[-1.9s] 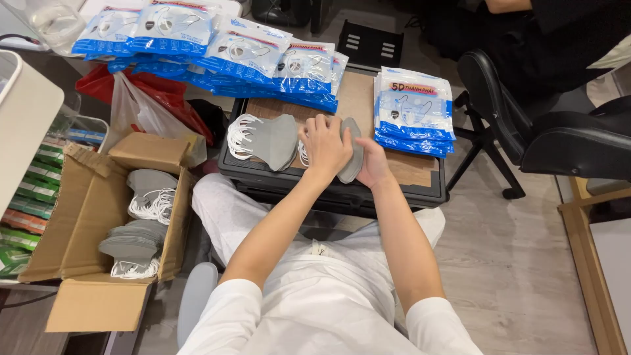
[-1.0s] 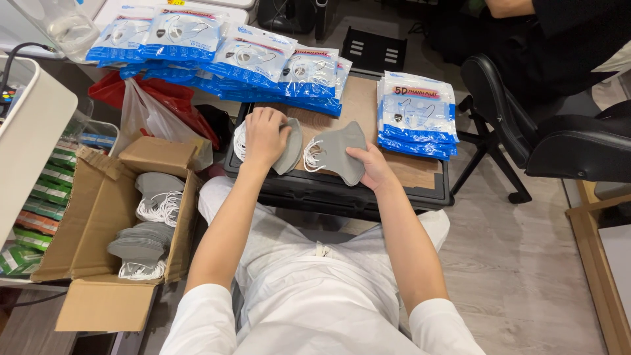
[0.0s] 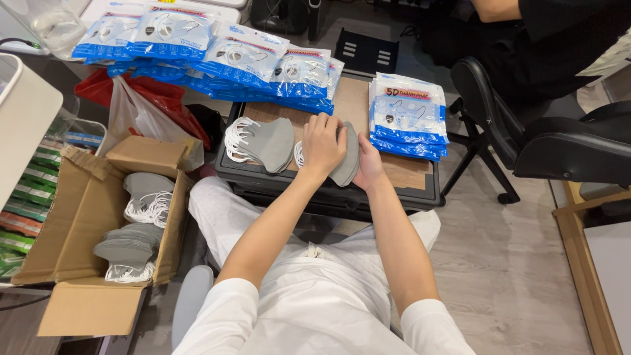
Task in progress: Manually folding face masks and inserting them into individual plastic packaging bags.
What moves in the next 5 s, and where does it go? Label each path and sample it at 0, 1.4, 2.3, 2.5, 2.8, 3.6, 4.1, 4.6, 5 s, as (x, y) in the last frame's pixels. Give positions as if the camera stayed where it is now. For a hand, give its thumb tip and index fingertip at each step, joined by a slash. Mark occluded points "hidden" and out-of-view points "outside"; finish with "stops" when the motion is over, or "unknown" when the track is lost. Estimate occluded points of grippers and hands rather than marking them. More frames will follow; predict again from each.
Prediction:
grey face mask: (267, 143) (268, 144) (331, 150) (336, 153) (338, 153) hidden hidden hidden hidden
grey face mask: hidden hidden (265, 143) (265, 143) (265, 143) (265, 143) (269, 143) (271, 140) (306, 136)
left hand: (344, 129)/(339, 128) (282, 131)/(273, 124) (341, 120)/(339, 122) (343, 123)/(338, 125) (344, 123)/(339, 125) (317, 117)/(316, 119) (282, 133)/(271, 123) (275, 123)/(270, 117) (309, 111)/(309, 105)
right hand: (359, 132)/(340, 130) (343, 142)/(339, 135) (357, 129)/(336, 129) (357, 130)/(337, 129) (357, 130)/(338, 128) (342, 143)/(338, 133) stops

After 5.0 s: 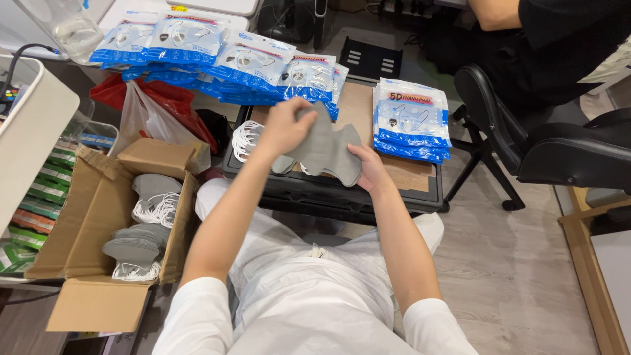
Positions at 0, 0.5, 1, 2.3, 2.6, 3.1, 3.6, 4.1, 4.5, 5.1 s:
small stack of grey face masks: (340, 158) (346, 158) (346, 156) (345, 155) (344, 154) (332, 146) (329, 148) (333, 168) (336, 169) (340, 169)
grey face mask: (312, 138) (343, 155) (345, 155) hidden hidden hidden hidden hidden hidden hidden
blue and white plastic mask pouch: (412, 118) (412, 118) (412, 118) (412, 118) (412, 118) (412, 118) (405, 130) (364, 145) (331, 142) (322, 142)
left hand: (315, 114)/(314, 109) (346, 133)/(343, 131) (351, 135)/(345, 127) (329, 179)/(340, 120) (327, 181)/(339, 124) (390, 143)/(404, 129) (395, 143)/(398, 147) (338, 114)/(330, 120) (295, 112)/(310, 103) (370, 172)/(353, 141)
right hand: (346, 146)/(343, 136) (360, 135)/(345, 132) (361, 136)/(344, 134) (346, 140)/(343, 136) (339, 147)/(341, 139) (350, 150)/(353, 139) (403, 180)/(405, 166) (411, 200)/(413, 187) (409, 201)/(410, 187) (348, 148)/(351, 134)

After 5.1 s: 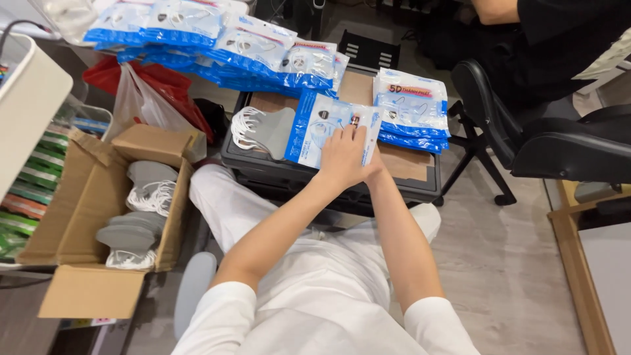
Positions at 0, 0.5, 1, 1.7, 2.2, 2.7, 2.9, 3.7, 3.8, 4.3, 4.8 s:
small stack of grey face masks: (347, 161) (351, 161) (347, 164) (389, 132) (387, 126) (370, 137) (371, 139) (369, 143) (374, 140) (385, 136) (362, 149)
blue and white plastic mask pouch: (332, 132) (332, 123) (336, 127) (305, 122) (310, 124) (324, 133) (325, 130) (345, 129) (332, 128) (333, 128) (323, 144)
left hand: (379, 164)/(362, 132) (345, 148)/(351, 142) (343, 163)/(356, 140) (326, 140)/(330, 128) (333, 144)/(333, 141) (341, 158)/(344, 138) (343, 162)/(352, 134) (341, 157)/(343, 125) (341, 147)/(342, 132) (338, 154)/(348, 149) (346, 156)/(350, 151)
right hand: (356, 139)/(359, 126) (341, 137)/(348, 124) (341, 139)/(348, 125) (392, 127)/(399, 113) (393, 119)/(395, 107) (369, 133)/(376, 123) (372, 144)/(379, 128) (366, 144)/(373, 131) (378, 143)/(387, 130) (390, 138)/(402, 125) (365, 148)/(375, 130)

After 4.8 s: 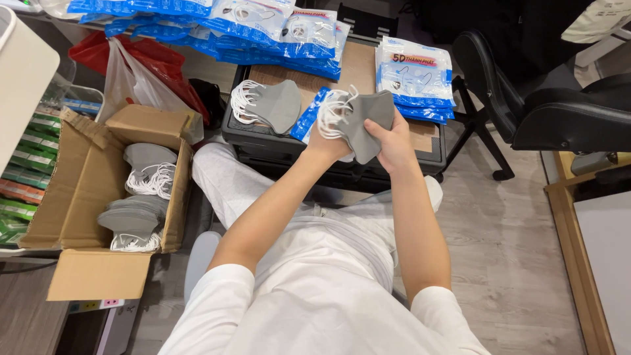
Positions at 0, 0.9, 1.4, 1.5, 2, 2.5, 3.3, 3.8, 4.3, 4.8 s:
small stack of grey face masks: (361, 122) (368, 139) (367, 139) (369, 137) (368, 139) (366, 139) hidden hidden hidden hidden
blue and white plastic mask pouch: (320, 118) (339, 105) (337, 100) (339, 93) (349, 107) (352, 118) (352, 121) (361, 122) (348, 128) (351, 137)
left hand: (344, 131)/(348, 126) (356, 126)/(372, 110) (362, 141)/(375, 136) (362, 140)/(373, 133) (361, 147)/(352, 150) (358, 135)/(346, 143) (377, 146)/(365, 149) (352, 142)/(352, 107) (321, 101)/(320, 110) (341, 112)/(334, 121)
right hand: (364, 121)/(374, 102) (357, 127)/(362, 124) (362, 124)/(366, 122) (363, 126)/(367, 123) (359, 123)/(362, 121) (365, 137)/(363, 139) (362, 138)/(367, 127) (390, 147)/(385, 114) (386, 126)/(399, 101) (369, 134)/(376, 117)

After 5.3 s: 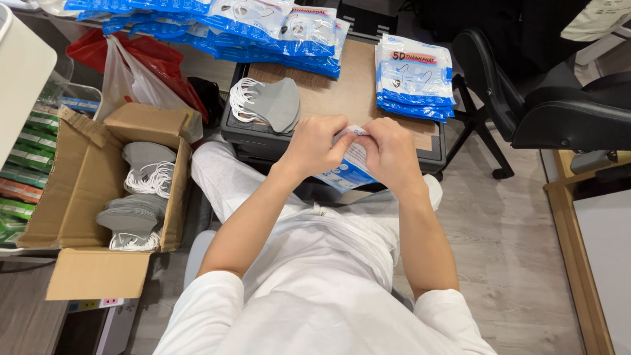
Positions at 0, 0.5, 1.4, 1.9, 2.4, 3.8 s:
blue and white plastic mask pouch: (349, 161) (350, 152) (346, 144) (339, 146) (335, 139) (240, 7)
left hand: (355, 131)/(339, 141) (345, 128)/(337, 138) (341, 123)/(336, 127) (326, 123)/(323, 129) (312, 115)/(315, 122) (240, 37)/(240, 9)
right hand: (355, 136)/(362, 139) (355, 140)/(363, 143) (366, 136)/(375, 138) (366, 139)/(376, 145) (372, 138)/(375, 136) (353, 114)/(355, 105)

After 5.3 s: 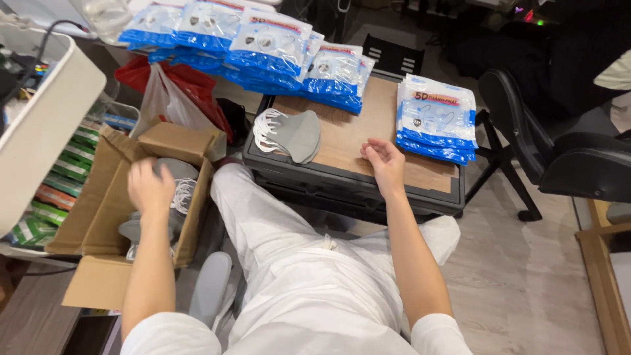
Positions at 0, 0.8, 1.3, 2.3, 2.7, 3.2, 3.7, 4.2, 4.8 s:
thick stack of grey face masks: (148, 230) (157, 228) (157, 228) (155, 229) (152, 230) (187, 175) (298, 166) (287, 147) (294, 125)
left hand: (162, 166)/(155, 162) (143, 229)/(142, 225) (148, 230)/(146, 227) (140, 233)/(140, 229) (140, 232)/(143, 232) (159, 179)/(176, 162) (286, 180)/(289, 144) (293, 166)/(292, 136) (285, 117)/(270, 107)
right hand: (367, 149)/(369, 140) (366, 148)/(367, 139) (365, 148)/(366, 139) (366, 148)/(367, 137) (365, 147)/(366, 137) (345, 139)/(346, 126) (294, 166)/(285, 142) (290, 140)/(295, 129) (305, 123)/(319, 125)

